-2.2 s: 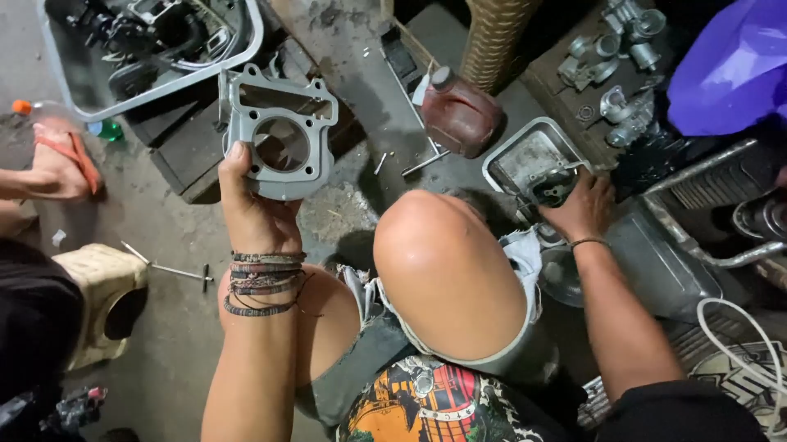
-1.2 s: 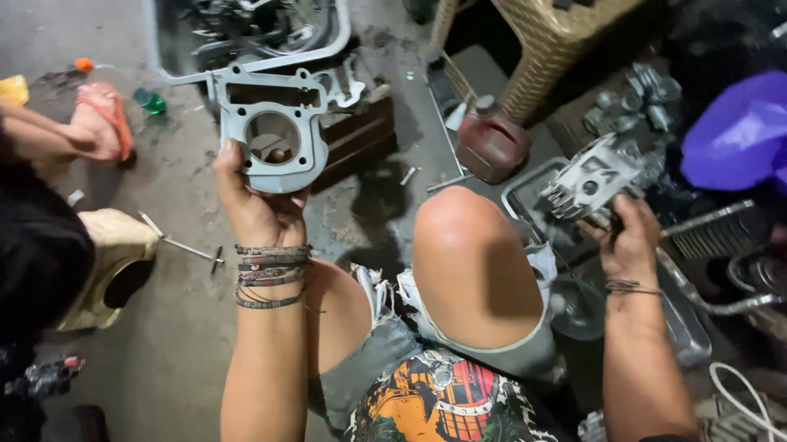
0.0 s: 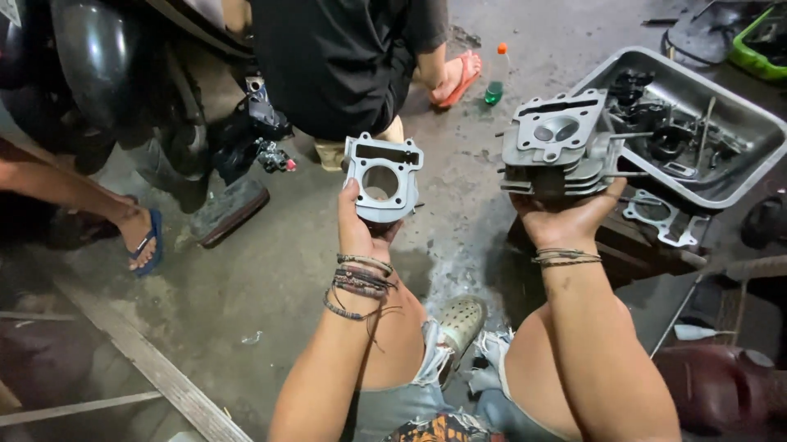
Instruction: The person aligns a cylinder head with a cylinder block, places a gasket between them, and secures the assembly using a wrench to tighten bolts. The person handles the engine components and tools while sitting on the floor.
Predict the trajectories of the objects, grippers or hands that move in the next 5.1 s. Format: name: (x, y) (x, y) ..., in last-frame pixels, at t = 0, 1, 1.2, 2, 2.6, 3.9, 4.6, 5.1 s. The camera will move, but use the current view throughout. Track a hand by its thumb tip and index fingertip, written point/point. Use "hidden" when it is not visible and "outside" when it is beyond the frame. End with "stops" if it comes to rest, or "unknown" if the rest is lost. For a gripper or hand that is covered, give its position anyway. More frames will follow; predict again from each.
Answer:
silver finned cylinder block: (382, 179) (453, 175) (440, 177) (435, 178) (440, 179) (447, 179) (447, 180) (430, 179)
finned cylinder head with studs: (556, 145) (601, 145) (585, 143) (572, 144) (577, 145) (587, 147) (600, 148) (593, 144)
left hand: (354, 174)/(366, 188) (426, 168)/(437, 181) (413, 169)/(425, 182) (407, 170)/(421, 181) (412, 172)/(426, 184) (418, 172)/(433, 181) (417, 170)/(433, 183) (401, 174)/(415, 185)
right hand: (623, 154)/(567, 148) (661, 167)/(605, 147) (640, 165)/(594, 147) (625, 160)/(583, 149) (634, 153)/(587, 143) (642, 162)/(599, 150) (650, 169)/(606, 154) (642, 165)/(600, 151)

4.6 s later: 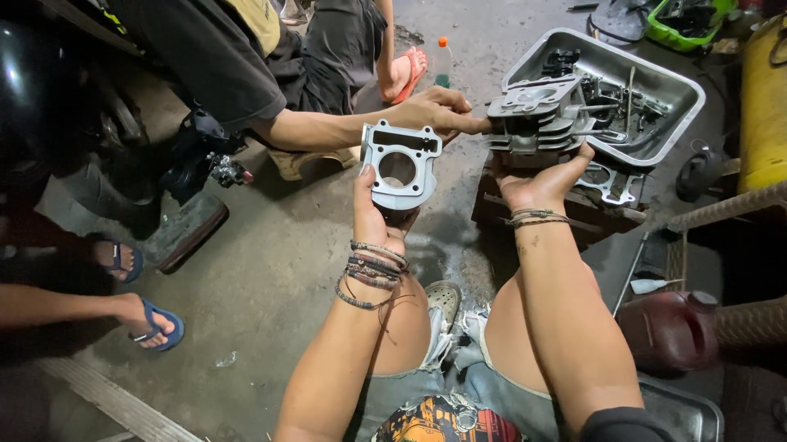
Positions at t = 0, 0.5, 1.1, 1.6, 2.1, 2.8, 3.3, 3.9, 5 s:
silver finned cylinder block: (400, 166) (383, 167) (389, 167) (381, 168) (376, 168) (371, 170) (368, 168) (351, 174) (336, 187)
finned cylinder head with studs: (537, 122) (532, 119) (509, 122) (497, 122) (492, 124) (482, 130) (475, 131) (432, 156) (410, 195)
left hand: (368, 158)/(388, 171) (354, 163)/(370, 176) (357, 162)/(374, 169) (347, 165)/(369, 175) (342, 165)/(364, 180) (338, 166)/(360, 183) (336, 166)/(358, 181) (321, 166)/(340, 184) (304, 179)/(322, 200)
right hand: (582, 136)/(544, 127) (575, 133)/(539, 126) (552, 129)/(519, 121) (540, 127)/(505, 123) (530, 129)/(498, 125) (519, 125)/(484, 125) (508, 123)/(478, 131) (452, 143)/(452, 162) (399, 200)/(419, 184)

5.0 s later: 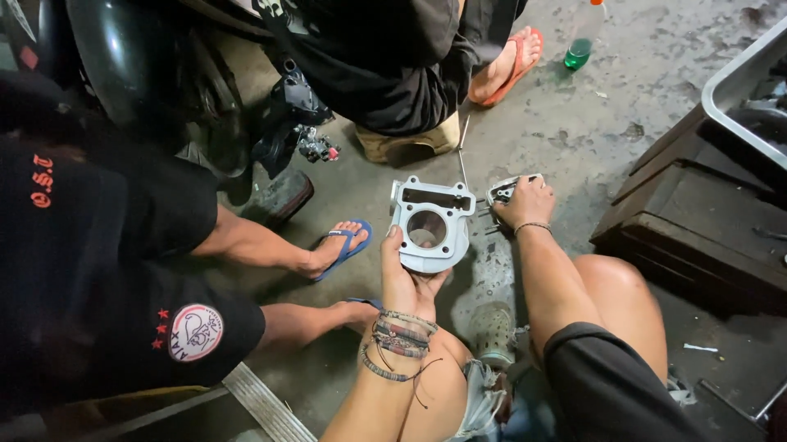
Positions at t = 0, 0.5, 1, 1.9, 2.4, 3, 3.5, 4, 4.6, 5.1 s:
silver finned cylinder block: (430, 223) (425, 225) (426, 229) (411, 241) (585, 266) (664, 180) (690, 182) (730, 192) (723, 194) (731, 218)
finned cylinder head with studs: (508, 196) (507, 204) (514, 219) stops
small thin metal tool: (775, 241) (775, 241) (775, 241) (775, 241) (775, 241) (775, 241) (775, 241) (775, 241) outside outside
left hand: (396, 220)/(411, 229) (390, 222)/(409, 231) (386, 229)/(412, 234) (385, 249)/(403, 228) (554, 259)/(565, 250) (671, 168)/(609, 151) (709, 178)/(637, 148) (735, 227)/(681, 157) (719, 241)/(686, 156) (698, 266)/(716, 172)
right hand: (495, 206)/(523, 190) (492, 217)/(517, 198) (485, 154)/(504, 134) (407, 383)/(384, 301) outside outside outside outside outside outside

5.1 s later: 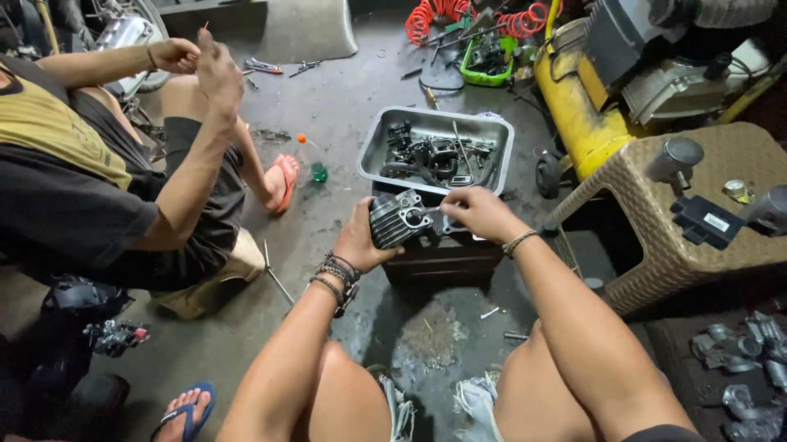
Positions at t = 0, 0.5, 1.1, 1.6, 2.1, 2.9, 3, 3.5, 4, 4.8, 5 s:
silver finned cylinder block: (398, 219) (400, 218) (396, 211) (398, 212) (397, 212) (395, 199) (401, 198) (391, 195) (412, 204) (410, 206) (407, 211)
small thin metal tool: (434, 209) (456, 187) (428, 199) (454, 189) (477, 193) (508, 188) (506, 184) (487, 175) (486, 172) (462, 192) (470, 194)
left hand: (404, 252)/(377, 200) (400, 252)/(378, 198) (401, 240)/(376, 189) (405, 239)/(370, 187) (411, 225)/(371, 191) (385, 182)/(381, 181) (385, 185)/(385, 185) (396, 191)/(367, 175) (420, 225)/(399, 183) (428, 227)/(385, 167) (443, 229)/(398, 169)
right hand: (441, 208)/(440, 207) (459, 189)/(462, 187) (436, 205)/(435, 202) (460, 192)/(465, 193) (483, 189)/(484, 191) (520, 186)/(517, 184) (516, 190)/(515, 184) (493, 174)/(495, 172) (497, 173)/(498, 173) (472, 194)/(476, 193) (473, 192)/(478, 191)

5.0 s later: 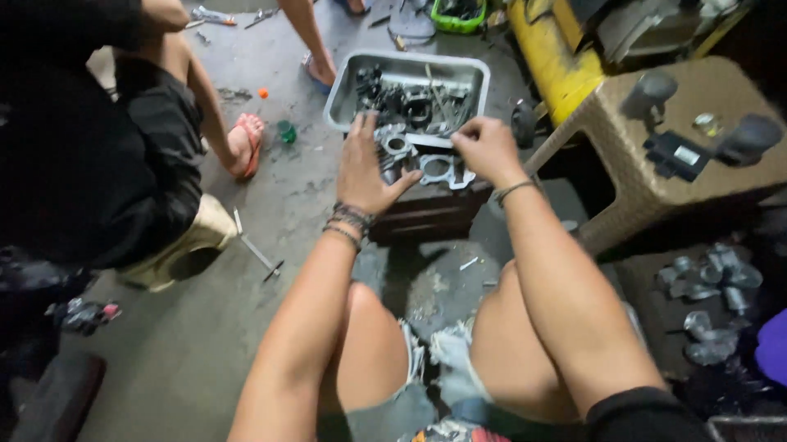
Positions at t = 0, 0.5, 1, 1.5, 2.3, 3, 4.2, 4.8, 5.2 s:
small thin metal tool: (448, 139) (502, 148) (502, 148) (460, 135) (449, 131) (439, 128) (460, 141) (454, 150) (452, 147)
left hand: (421, 173)/(372, 110) (492, 202)/(492, 141) (449, 190)/(447, 173) (454, 183)/(448, 164) (409, 171)/(374, 110) (379, 187)/(331, 130) (400, 176)/(364, 129) (396, 177)/(355, 121) (414, 181)/(386, 113)
right hand: (450, 135)/(456, 135) (513, 153)/(513, 155) (510, 147)/(511, 150) (468, 136)/(469, 139) (449, 137)/(453, 134) (446, 125)/(445, 116) (468, 121)/(471, 122) (458, 132)/(462, 133) (457, 129)/(461, 130)

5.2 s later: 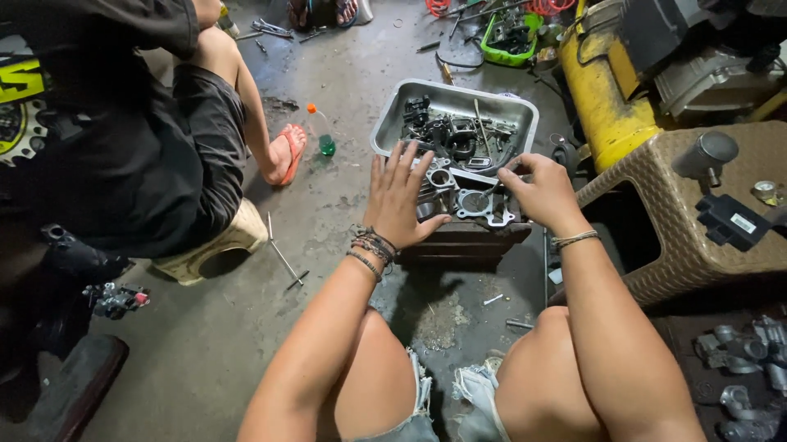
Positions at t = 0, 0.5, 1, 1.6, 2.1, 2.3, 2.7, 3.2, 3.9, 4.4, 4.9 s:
silver finned cylinder block: (435, 190) (435, 190) (435, 190) (435, 190) (435, 190) (435, 190) (435, 190) (435, 190) (418, 195) stops
small thin metal tool: (492, 189) (489, 195) (476, 196) (479, 187) (482, 186) (483, 190) (482, 197) (474, 197) (481, 193) (480, 191) (475, 194)
left hand: (450, 219)/(432, 152) (453, 220)/(433, 151) (414, 251)/(390, 175) (422, 292)/(398, 203) (461, 257)/(446, 202) (462, 262)/(452, 218) (453, 263)/(443, 229) (443, 262)/(432, 232) (435, 239)/(418, 210) (437, 248)/(422, 218) (440, 256)/(423, 225)
right hand: (500, 173)/(503, 174) (495, 177)/(502, 180) (482, 191)/(502, 197) (486, 185)/(502, 193) (492, 188)/(511, 199) (493, 194)/(514, 205) (490, 203)/(508, 212) (484, 201)/(500, 211) stops

